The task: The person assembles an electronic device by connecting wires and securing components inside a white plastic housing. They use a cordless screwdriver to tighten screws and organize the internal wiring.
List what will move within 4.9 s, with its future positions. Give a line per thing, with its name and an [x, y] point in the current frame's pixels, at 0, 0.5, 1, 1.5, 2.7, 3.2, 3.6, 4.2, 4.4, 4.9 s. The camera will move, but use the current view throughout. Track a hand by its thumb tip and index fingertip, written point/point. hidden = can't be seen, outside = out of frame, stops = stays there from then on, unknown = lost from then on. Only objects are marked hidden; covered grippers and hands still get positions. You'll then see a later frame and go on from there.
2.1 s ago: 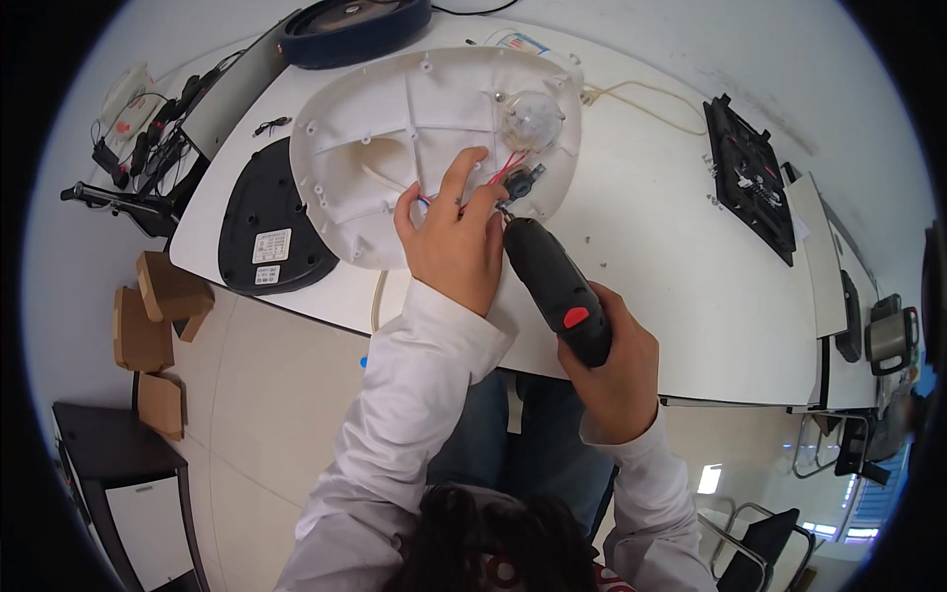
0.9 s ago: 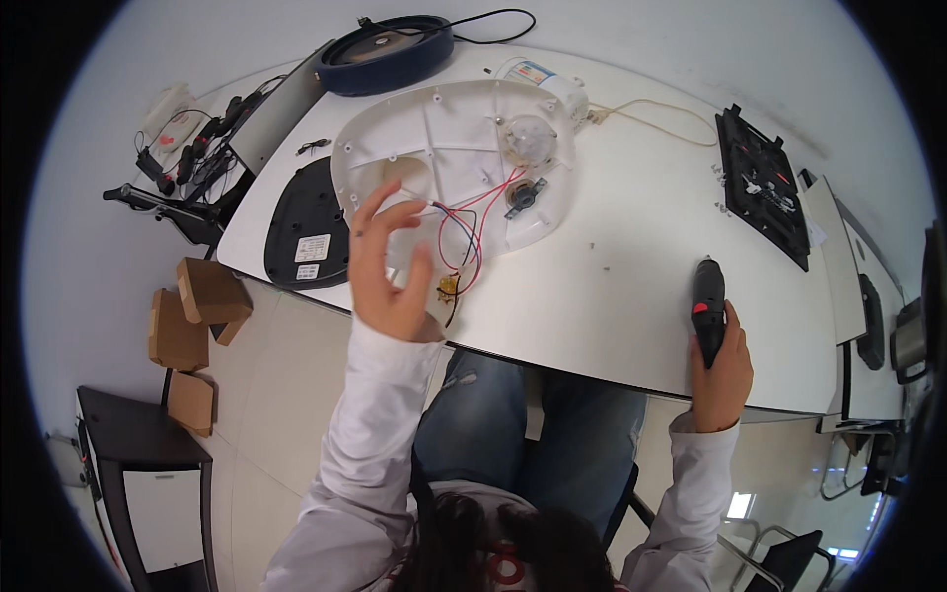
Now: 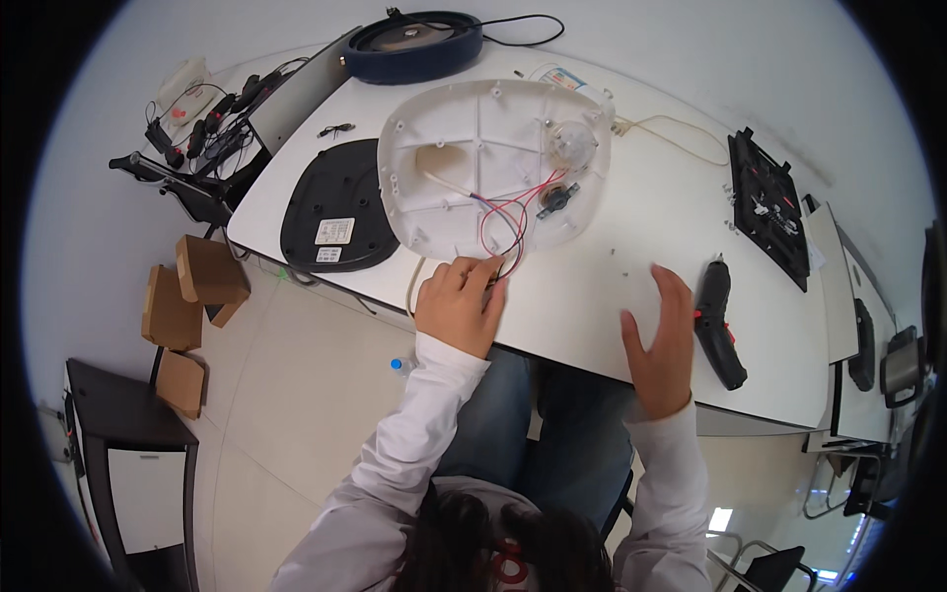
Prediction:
bundle of colored wires with yellow switch: [503, 234] [508, 232] [504, 248] [502, 250] [509, 247] [502, 215] [509, 218] [508, 247] [502, 248] [489, 236]
left hand: [500, 286]/[498, 262] [510, 287]/[510, 264] [490, 305]/[494, 280] [485, 311]/[447, 262] [486, 296]/[478, 280] [485, 238]/[480, 231] [487, 253]/[480, 246] [474, 294]/[472, 279] [454, 285]/[455, 270] [437, 241]/[437, 225]
right hand: [629, 315]/[657, 268] [573, 206]/[576, 221] [591, 211]/[575, 226] stops

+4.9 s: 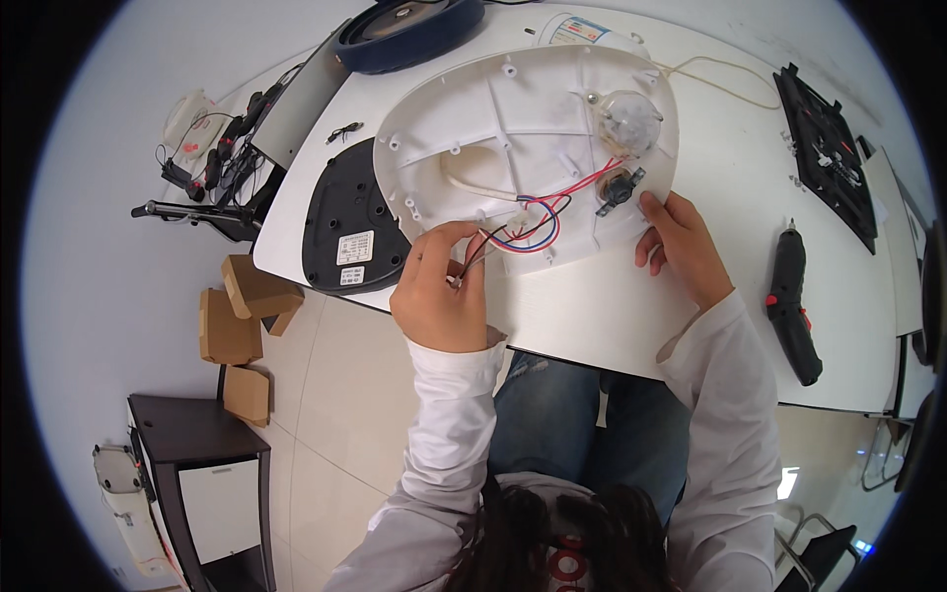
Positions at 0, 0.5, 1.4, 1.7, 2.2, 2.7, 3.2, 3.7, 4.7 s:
bundle of colored wires with yellow switch: [525, 232] [498, 204] [513, 218] [516, 229] [549, 232] [565, 237] [585, 243] [602, 242] [550, 218]
left hand: [467, 246]/[463, 228] [464, 217]/[452, 209] [466, 235]/[466, 217] [464, 276]/[464, 253] [530, 316]/[512, 265] [544, 335]/[543, 289] [537, 329]/[533, 298] [574, 284]/[564, 260] [484, 222]/[515, 219]
right hand: [643, 190]/[629, 207] [640, 190]/[625, 204] [633, 192]/[627, 214] [634, 194]/[625, 209] [658, 211]/[687, 169] [592, 256]/[597, 241] [648, 249]/[638, 238] [709, 257]/[693, 241] [624, 217]/[611, 218]

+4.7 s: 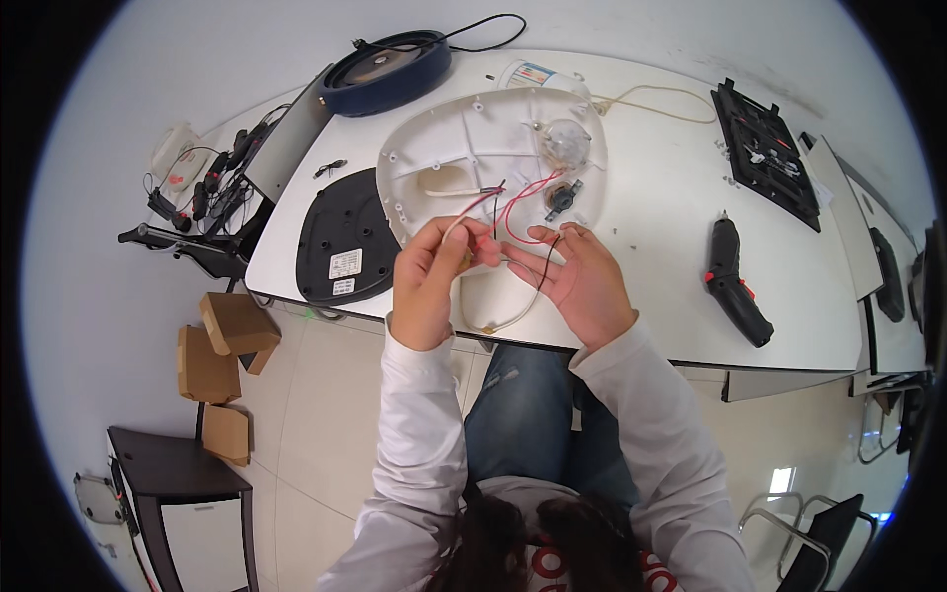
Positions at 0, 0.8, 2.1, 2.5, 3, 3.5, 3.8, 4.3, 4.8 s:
bundle of colored wires with yellow switch: [509, 226] [505, 236] [504, 235] [502, 235] [500, 235] [496, 234] [489, 232] [503, 236] [507, 236]
left hand: [457, 228]/[481, 227] [451, 246]/[444, 234] [451, 243]/[446, 229] [450, 241]/[447, 229] [450, 242]/[446, 230] [453, 242]/[446, 231] [452, 247]/[445, 230] [471, 264]/[469, 248] [486, 268]/[472, 252]
right hand: [569, 223]/[559, 226] [528, 222]/[518, 224] [529, 238]/[524, 232] [519, 226]/[514, 220] [511, 241]/[508, 226] [482, 241]/[477, 231] [471, 249]/[468, 232] [489, 257]/[485, 247] [488, 265]/[488, 255]

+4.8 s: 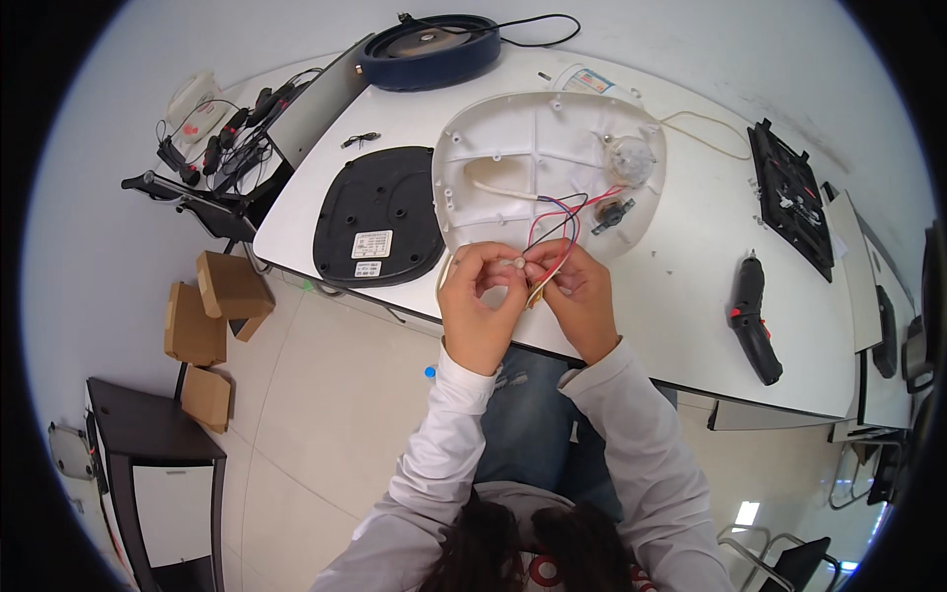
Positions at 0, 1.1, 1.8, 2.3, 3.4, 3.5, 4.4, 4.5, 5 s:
bundle of colored wires with yellow switch: [550, 241] [562, 232] [569, 227] [566, 229] [569, 231] [569, 229] [534, 198] stops
left hand: [524, 271]/[512, 252] [554, 212]/[547, 184] [574, 198]/[572, 180] [572, 201]/[568, 175] [568, 185]/[565, 172] [569, 187]/[564, 172] [515, 181]/[524, 167] [521, 184]/[526, 169] [513, 198]/[519, 177]
right hand: [526, 268]/[527, 258] [605, 276]/[596, 261] [595, 265]/[594, 247] [577, 210]/[571, 201] [590, 204]/[591, 195] [591, 201]/[594, 193] [559, 197]/[565, 187] [557, 199]/[564, 191] [547, 209]/[555, 195]

